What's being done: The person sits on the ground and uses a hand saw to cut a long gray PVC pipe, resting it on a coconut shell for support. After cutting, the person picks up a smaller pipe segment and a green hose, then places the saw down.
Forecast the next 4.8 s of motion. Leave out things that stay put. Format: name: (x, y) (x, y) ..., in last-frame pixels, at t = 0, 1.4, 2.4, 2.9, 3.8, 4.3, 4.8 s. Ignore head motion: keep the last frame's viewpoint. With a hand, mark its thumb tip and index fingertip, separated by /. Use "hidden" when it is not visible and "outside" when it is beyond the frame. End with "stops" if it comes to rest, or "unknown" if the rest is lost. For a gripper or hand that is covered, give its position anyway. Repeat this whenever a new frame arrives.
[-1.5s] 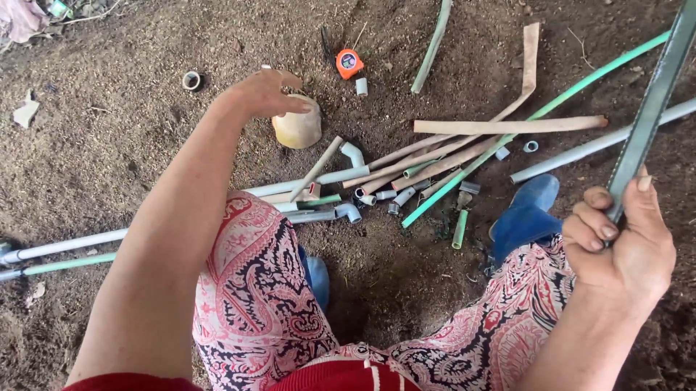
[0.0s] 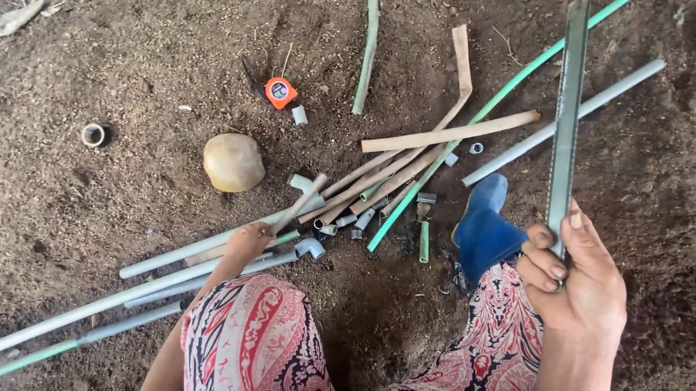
hacksaw blade: (568, 130) (558, 135) (530, 169) (418, 136) (429, 150) (413, 174) (482, 127)
long gray PVC pipe: (212, 243) (249, 257) (200, 258) (254, 199) (218, 198) (228, 200) (277, 201)
long green hose: (484, 111) (484, 111) (484, 111) (484, 111) (484, 111) (532, 66) (668, 36)
flattened tan hose piece: (451, 133) (451, 133) (451, 133) (451, 133) (502, 142) (494, 183) (494, 183)
short gray-beige pipe segment: (299, 204) (363, 212) stops
left hand: (274, 237)/(271, 231) (277, 259)/(265, 237) (249, 232)/(232, 214) (264, 219)/(249, 191) (234, 225)/(217, 191) (244, 224)/(229, 180) (282, 216)/(278, 177)
right hand: (568, 216)/(558, 196) (556, 228)/(550, 204) (482, 203)/(472, 201) (409, 176)/(405, 181) (413, 196)/(413, 197) (391, 223)/(394, 225) (409, 185)/(423, 172)

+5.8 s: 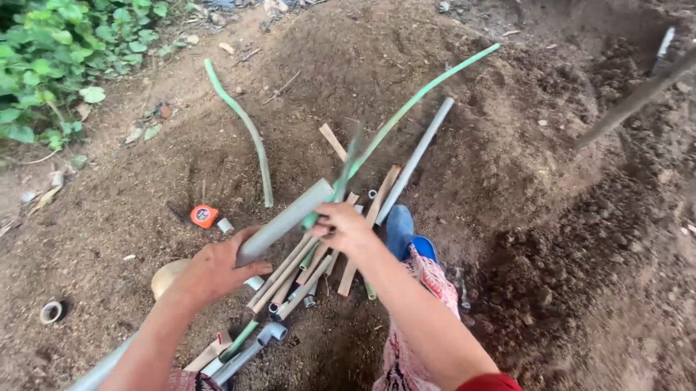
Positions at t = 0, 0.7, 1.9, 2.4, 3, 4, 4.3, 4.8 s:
hacksaw blade: (348, 168) (402, 144) (358, 136) (345, 222) (332, 307) stops
long gray PVC pipe: (207, 280) (205, 309) (186, 299) (168, 303) (162, 298) (157, 307) (195, 291) (235, 264)
long green hose: (397, 116) (413, 112) (422, 159) (429, 149) stops
slightly curved tan hose piece: (283, 268) (283, 268) (283, 268) (283, 268) (283, 268) (320, 260) (363, 197) (374, 198)
left hand: (272, 266)/(256, 236) (271, 295)/(257, 271) (239, 289)/(233, 270) (236, 279)/(221, 256) (209, 292)/(203, 269) (205, 301)/(204, 282) (244, 278)/(233, 255) (277, 256)/(270, 237)
right hand: (317, 208)/(325, 208) (368, 187)/(379, 190) (350, 193)/(349, 198) (343, 265)/(345, 270) (318, 286)/(322, 282) (329, 253)/(328, 245) (350, 213)/(344, 212) (350, 219)/(342, 215)

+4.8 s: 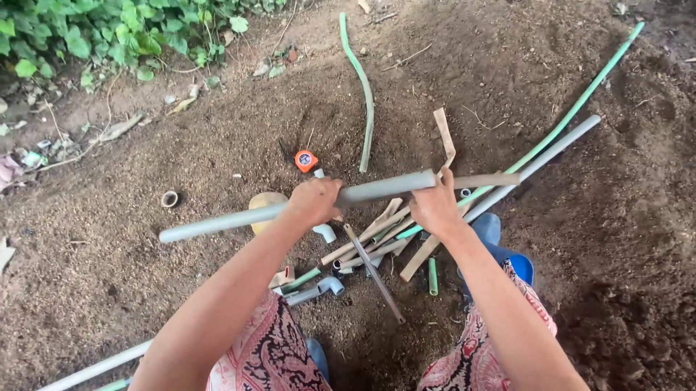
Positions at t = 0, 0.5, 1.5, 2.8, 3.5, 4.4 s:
long gray PVC pipe: (299, 207) (336, 215) (290, 215) (240, 256) (232, 259) (187, 248)
slightly curved tan hose piece: (451, 184) (477, 154) (567, 146) (485, 172) (471, 187) (402, 219)
left hand: (337, 212)/(336, 192) (364, 228)/(354, 219) (330, 225)/(321, 199) (372, 221)/(364, 206) (363, 220)/(356, 210) (304, 204)/(302, 190)
right hand: (419, 197)/(412, 191) (367, 216)/(369, 205) (442, 165)/(442, 160) (406, 186)/(408, 190) (443, 176)/(439, 185) (398, 282)/(413, 271)

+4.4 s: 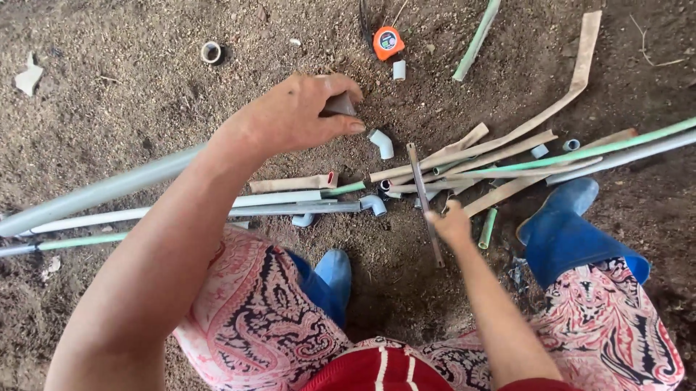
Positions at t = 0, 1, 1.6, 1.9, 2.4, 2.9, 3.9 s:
long gray PVC pipe: (179, 165) (175, 139) (215, 127) (242, 132) (249, 129) (315, 105) (238, 131)
slightly curved tan hose piece: (500, 174) (500, 174) (509, 152) (524, 158) (531, 156) (524, 160) (524, 160)
left hand: (356, 124)/(356, 96) (348, 112)/(352, 81) (354, 115)/(355, 85) (354, 125)/(360, 96) (346, 124)/(355, 93) (344, 127)/(354, 98) (359, 131)/(367, 99)
right hand: (435, 215)/(455, 206) (402, 248)/(415, 241) (414, 182)/(415, 192) (407, 181)/(408, 190) (491, 165)/(493, 169) (512, 148)/(515, 153) (450, 60)/(455, 66)

